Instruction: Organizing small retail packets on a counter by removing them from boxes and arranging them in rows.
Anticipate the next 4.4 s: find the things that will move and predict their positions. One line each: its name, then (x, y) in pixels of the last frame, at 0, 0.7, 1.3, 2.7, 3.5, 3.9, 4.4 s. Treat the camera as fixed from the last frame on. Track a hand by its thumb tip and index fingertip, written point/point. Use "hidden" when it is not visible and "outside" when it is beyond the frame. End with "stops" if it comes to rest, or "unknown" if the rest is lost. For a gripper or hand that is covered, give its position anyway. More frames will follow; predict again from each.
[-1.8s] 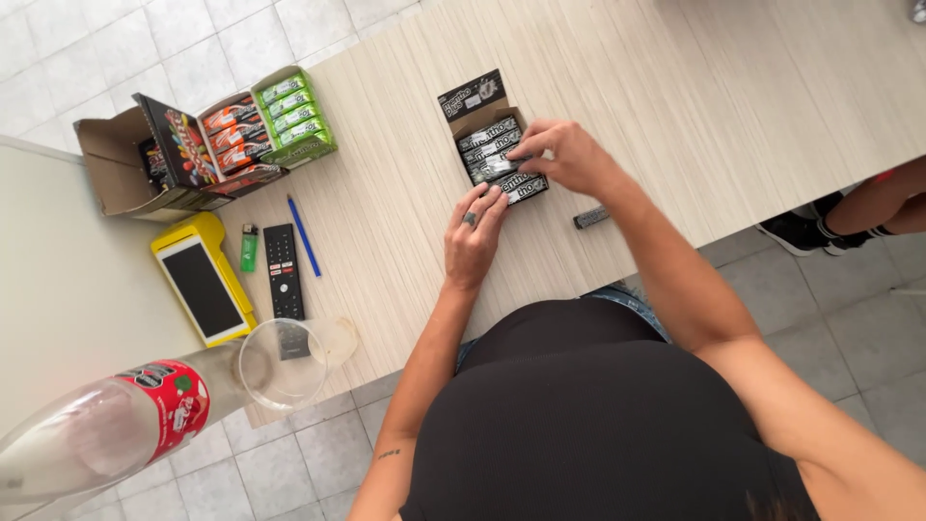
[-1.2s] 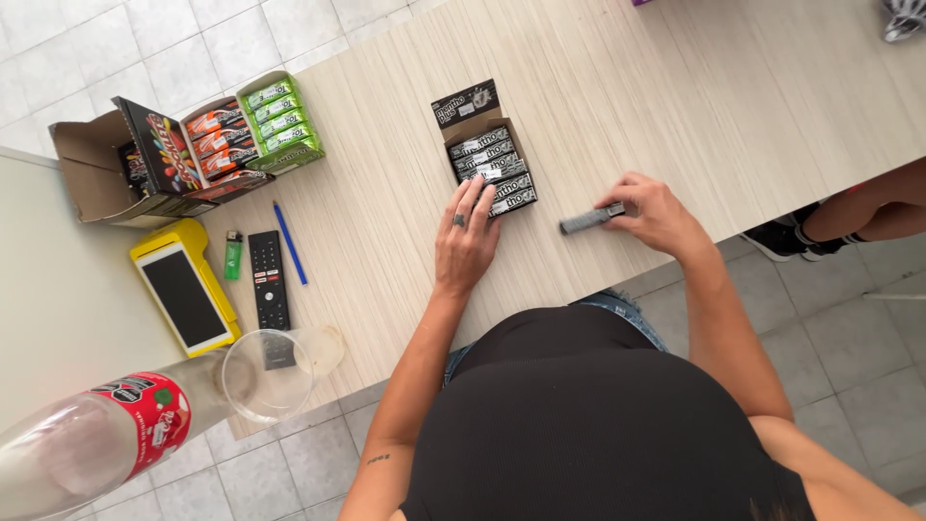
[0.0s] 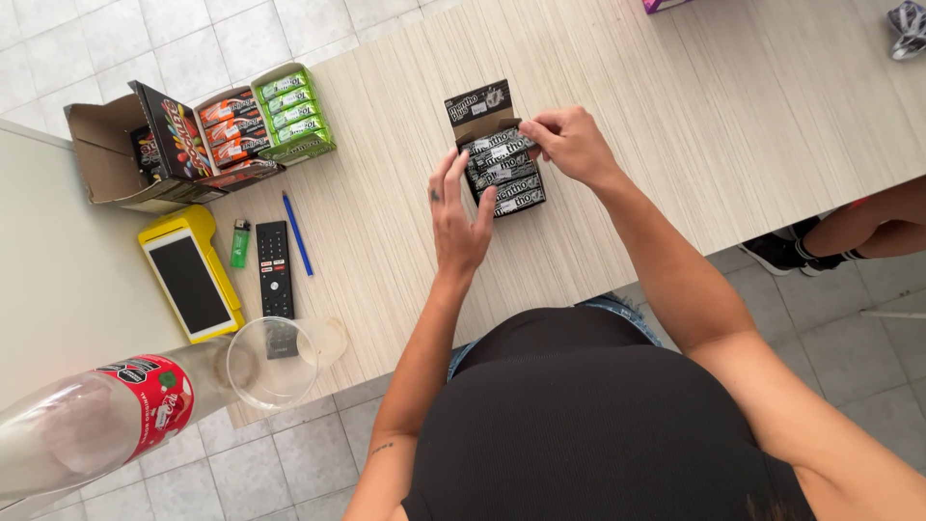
black Menthoplus display box: (499, 161) (499, 158) (461, 146) (349, 91) stops
black candy packet: (505, 171) (505, 170) hidden (342, 75) stops
black candy packet: (501, 152) (500, 158) hidden (346, 88) stops
green gum display box: (294, 116) (294, 116) (294, 116) (330, 207) (508, 199) stops
left hand: (492, 188)/(466, 154) (504, 207)/(457, 166) (476, 227)/(461, 168) (366, 247)/(365, 246) (476, 177)/(484, 172) (488, 192)/(485, 179) (491, 185)/(488, 171)
right hand: (519, 125)/(522, 147) (551, 152)/(540, 124) (483, 198)/(477, 112) (383, 92)/(350, 92) (545, 237)/(544, 211) (543, 239)/(542, 214) (539, 201)/(547, 172)

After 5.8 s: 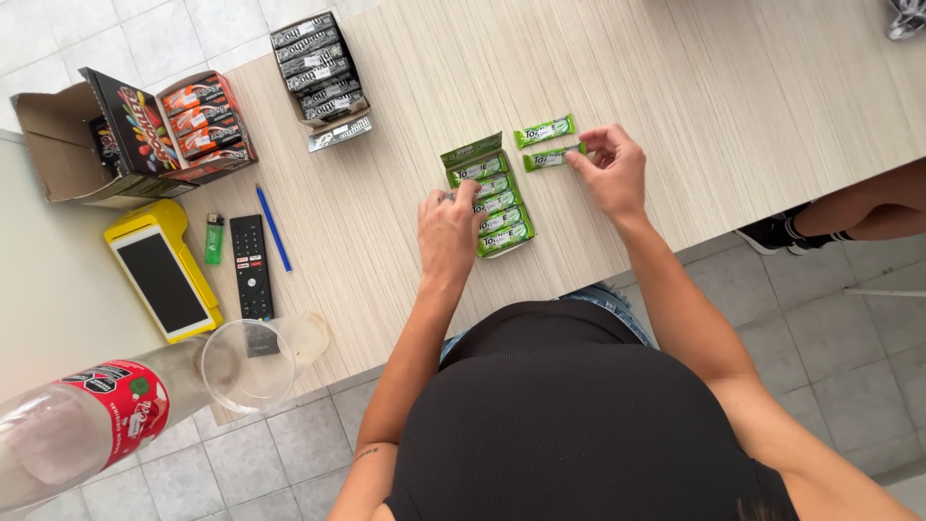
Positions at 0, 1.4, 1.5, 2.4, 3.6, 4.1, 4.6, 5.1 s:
green gum packet: (493, 204) (554, 174) (554, 174) (556, 167) stops
green gum packet: (499, 220) (499, 220) (499, 220) (569, 195) (563, 184) stops
green gum packet: (505, 237) (505, 237) (505, 237) (505, 237) (568, 206) (568, 203) stops
green gum packet: hidden hidden hidden hidden (505, 220) (505, 220) (507, 219) (545, 184)
left hand: (482, 218)/(477, 192) (490, 235)/(491, 202) (491, 235)/(492, 203) (523, 232)/(520, 202) (494, 219)/(494, 197) (494, 238)/(494, 219) (495, 237)/(494, 223) (516, 222)/(510, 203)
right hand: (566, 156)/(580, 140) (568, 163)/(582, 153) (563, 168)/(577, 159) (584, 200)/(594, 173) (590, 205)/(603, 177) (571, 206)/(587, 195) (569, 203)/(590, 194) (563, 174)/(573, 159)

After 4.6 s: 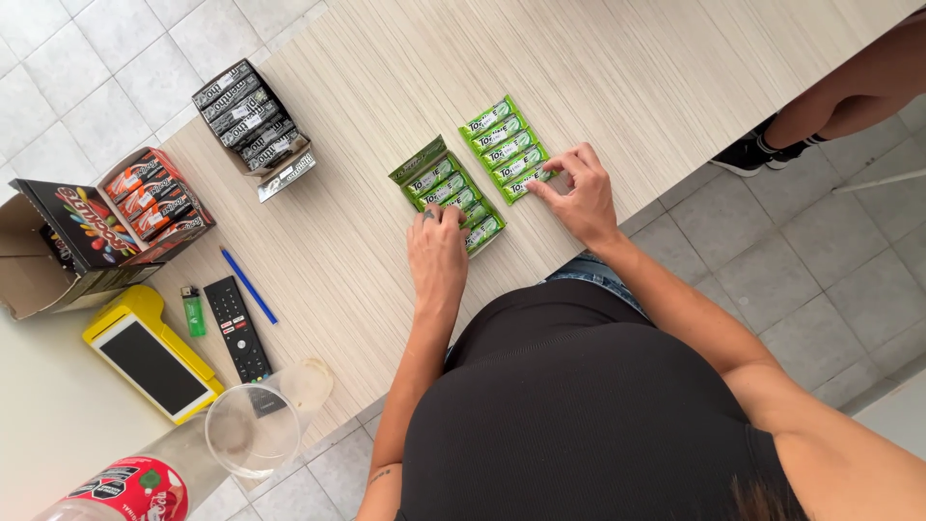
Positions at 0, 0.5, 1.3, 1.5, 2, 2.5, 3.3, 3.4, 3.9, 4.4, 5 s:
green gum packet: (470, 217) (493, 175) hidden hidden hidden hidden (517, 162) stops
green gum packet: (483, 232) (483, 232) (483, 232) (513, 202) (526, 210) (527, 179) stops
green gum packet: (431, 178) (431, 178) hidden hidden hidden hidden (502, 125) stops
green gum packet: hidden hidden hidden hidden hidden hidden hidden (443, 186) (443, 186) (439, 176) (508, 129)
left hand: (465, 238)/(459, 225) (478, 219)/(466, 202) (465, 218)/(467, 216) (501, 217)/(498, 206) (526, 216)/(528, 205) (501, 218)/(505, 205) (441, 227)/(433, 205) (439, 227)/(432, 207) (424, 207)/(427, 188) (421, 197)/(416, 185) (439, 200)/(433, 181)
right hand: (527, 185)/(546, 172) (510, 160)/(516, 143) (505, 175)/(505, 149) (524, 199)/(518, 189) (561, 215)/(560, 202) (567, 148)/(563, 122) (520, 120)/(521, 103) (518, 122)/(521, 105) (500, 126)/(516, 116) (528, 112)/(536, 106) (519, 134)/(527, 103)

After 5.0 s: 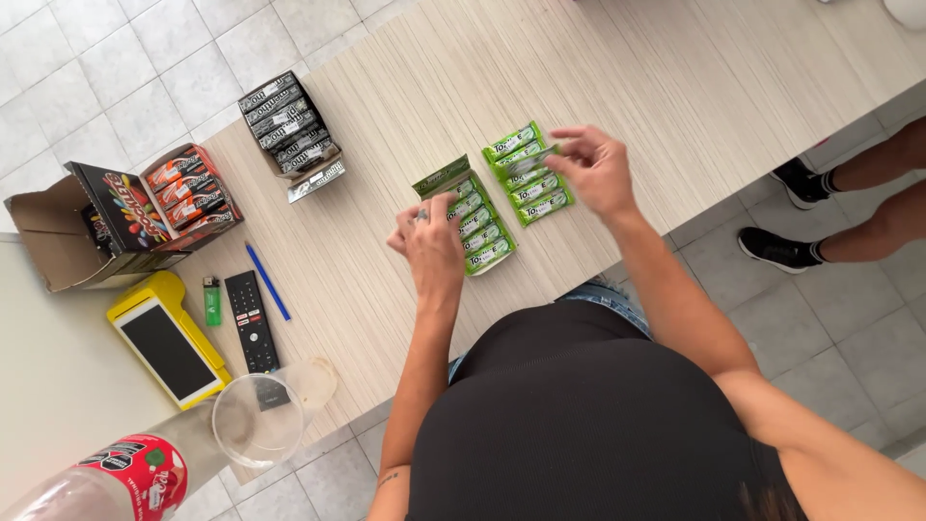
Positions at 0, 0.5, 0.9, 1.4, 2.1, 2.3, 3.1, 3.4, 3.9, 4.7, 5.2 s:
green gum packet: hidden hidden hidden (491, 255) (491, 255) (493, 250) (513, 227) (517, 138) stops
green gum packet: hidden hidden hidden (485, 237) (485, 237) (485, 237) (485, 237) (485, 237) (488, 238) (509, 213) (525, 241)
left hand: (458, 220)/(455, 202) (449, 232)/(460, 214) (499, 229)/(500, 210) (468, 246)/(461, 231) (468, 247)/(462, 232) (487, 267)/(478, 255) (491, 239)/(475, 239) (477, 248)/(465, 235) (476, 259)/(466, 241) (502, 243)/(485, 235) (511, 251)/(492, 230)
right hand: (539, 166)/(549, 138) (541, 171)/(553, 154) (560, 201)/(566, 180) (553, 182)/(566, 167) (561, 197)/(575, 184) (556, 195)/(572, 184) (505, 227)/(498, 225) (524, 130)/(539, 116) (529, 140)/(540, 132) (519, 205)/(518, 186) (538, 245)/(539, 213)

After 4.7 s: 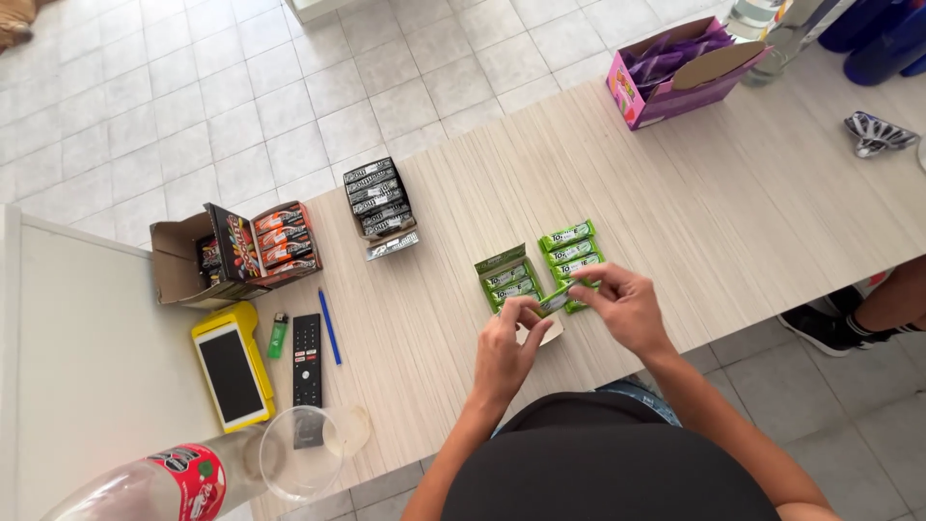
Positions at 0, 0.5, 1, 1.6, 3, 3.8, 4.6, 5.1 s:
green gum packet: (561, 297) (574, 323) (893, 446) (568, 286) (572, 254) stops
green gum packet: (525, 301) (525, 301) (525, 301) (525, 301) (524, 302) (577, 269) stops
green gum packet: (515, 289) (515, 289) (515, 289) (515, 289) (515, 289) (522, 292) (586, 282) (586, 287)
left hand: (551, 322)/(537, 313) (559, 331)/(543, 310) (544, 330)/(550, 343) (550, 333)/(543, 342) (519, 316)/(513, 310) (513, 310)/(511, 294) (505, 294)/(505, 280) (513, 294)/(505, 290)
right hand: (570, 291)/(572, 274) (585, 328)/(589, 300) (831, 390)/(840, 376) (580, 279)/(582, 265) (574, 290)/(577, 281) (586, 264)/(605, 246) (604, 283)/(616, 266) (603, 281)/(614, 271)

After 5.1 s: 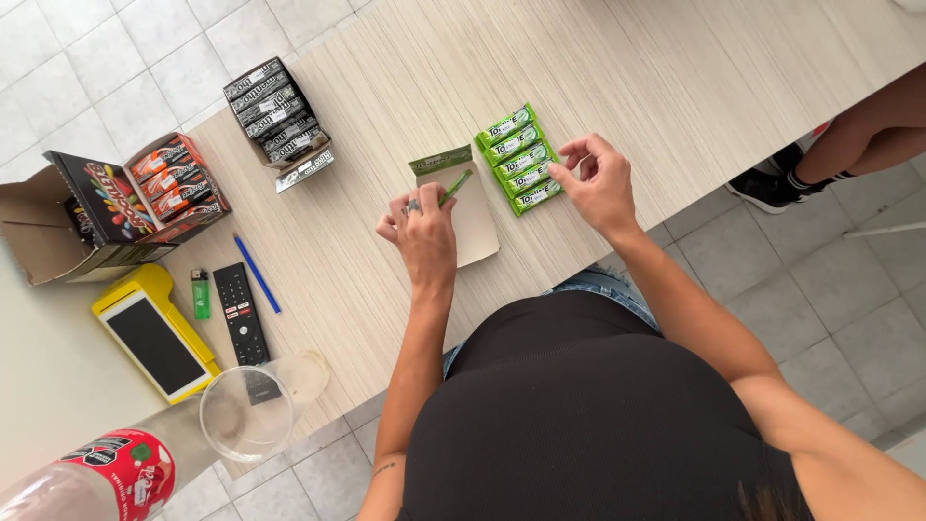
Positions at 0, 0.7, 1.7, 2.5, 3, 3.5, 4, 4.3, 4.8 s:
green gum packet: (522, 162) (522, 162) (522, 162) (522, 162) (521, 164) (519, 166) (518, 168) (515, 160) (456, 201)
green gum packet: (530, 178) (530, 178) hidden (528, 182) (461, 209) (466, 214) stops
green gum packet: (453, 188) (584, 173) (478, 230) stops
left hand: (453, 202)/(442, 199) (459, 232)/(435, 238) (467, 245)/(471, 241) (461, 239)/(469, 235) (462, 245)/(470, 239) (463, 244)/(468, 238) (464, 240)/(464, 223) stops
right hand: (549, 170)/(560, 156) (602, 157)/(621, 139) (513, 181)/(513, 181) (539, 192)/(534, 177) (466, 214)/(467, 202) (479, 179)/(482, 181) (526, 177)/(521, 161) (512, 172)/(518, 157) (461, 199)/(460, 194)

